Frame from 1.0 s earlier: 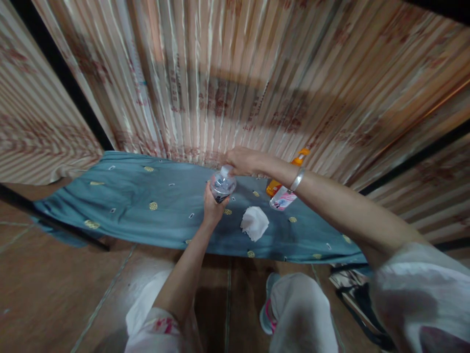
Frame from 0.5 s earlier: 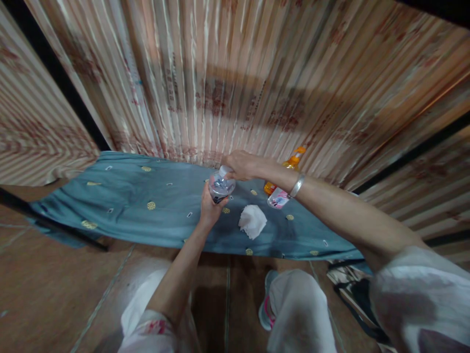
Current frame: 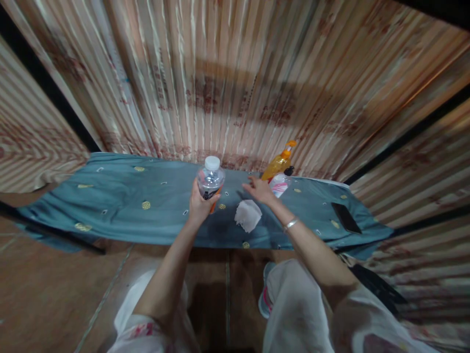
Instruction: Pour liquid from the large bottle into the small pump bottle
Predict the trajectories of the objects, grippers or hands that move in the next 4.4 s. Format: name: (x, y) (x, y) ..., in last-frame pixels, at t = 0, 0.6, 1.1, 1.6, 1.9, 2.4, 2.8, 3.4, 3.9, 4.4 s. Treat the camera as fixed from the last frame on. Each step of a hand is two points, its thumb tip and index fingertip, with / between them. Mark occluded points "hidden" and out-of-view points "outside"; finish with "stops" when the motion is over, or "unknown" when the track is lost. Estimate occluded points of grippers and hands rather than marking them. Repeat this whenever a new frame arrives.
large clear plastic bottle with white cap: (211, 184) (213, 193) (227, 200) (238, 217) (240, 220) (238, 219) (228, 199) (217, 190) (223, 193) (214, 188)
white tissue: (248, 215) (245, 214) (233, 176) (241, 178) (239, 188) (236, 191) (242, 196) (221, 227) (236, 210) (232, 233)
left hand: (218, 195)/(200, 177) (223, 195)/(207, 189) (231, 198)/(222, 192) (240, 212)/(238, 207) (246, 220)/(242, 211) (248, 222)/(243, 207) (232, 198)/(222, 193) (225, 189)/(210, 181) (230, 197)/(219, 186) (219, 189)/(207, 183)
right hand: (242, 184)/(247, 178) (249, 206)/(250, 207) (230, 182)/(227, 172) (222, 174)/(226, 179) (229, 189)/(238, 191) (233, 192)/(240, 195) (243, 178)/(229, 186) (234, 207)/(226, 206) (235, 198)/(229, 194) (232, 212)/(224, 221)

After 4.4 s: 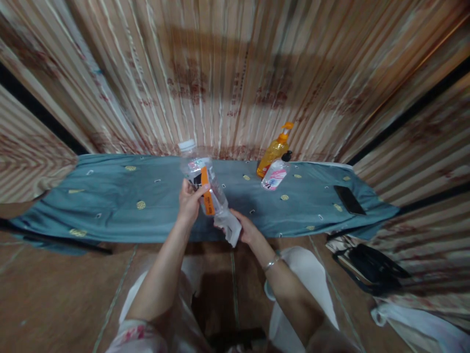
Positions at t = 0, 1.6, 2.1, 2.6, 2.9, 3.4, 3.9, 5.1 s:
large clear plastic bottle with white cap: (204, 182) hidden (196, 177) stops
white tissue: (229, 227) (236, 217) (234, 208) stops
black smartphone: (349, 199) (349, 199) (349, 199) (349, 199) (349, 199) (350, 197) (349, 205) (257, 227)
right hand: (229, 205)/(221, 215) (235, 215)/(228, 206) (235, 208)/(232, 200) (250, 214)/(247, 203) (333, 214)/(327, 215) (343, 207)/(355, 205) (353, 210)/(358, 213) (282, 244)/(273, 236)

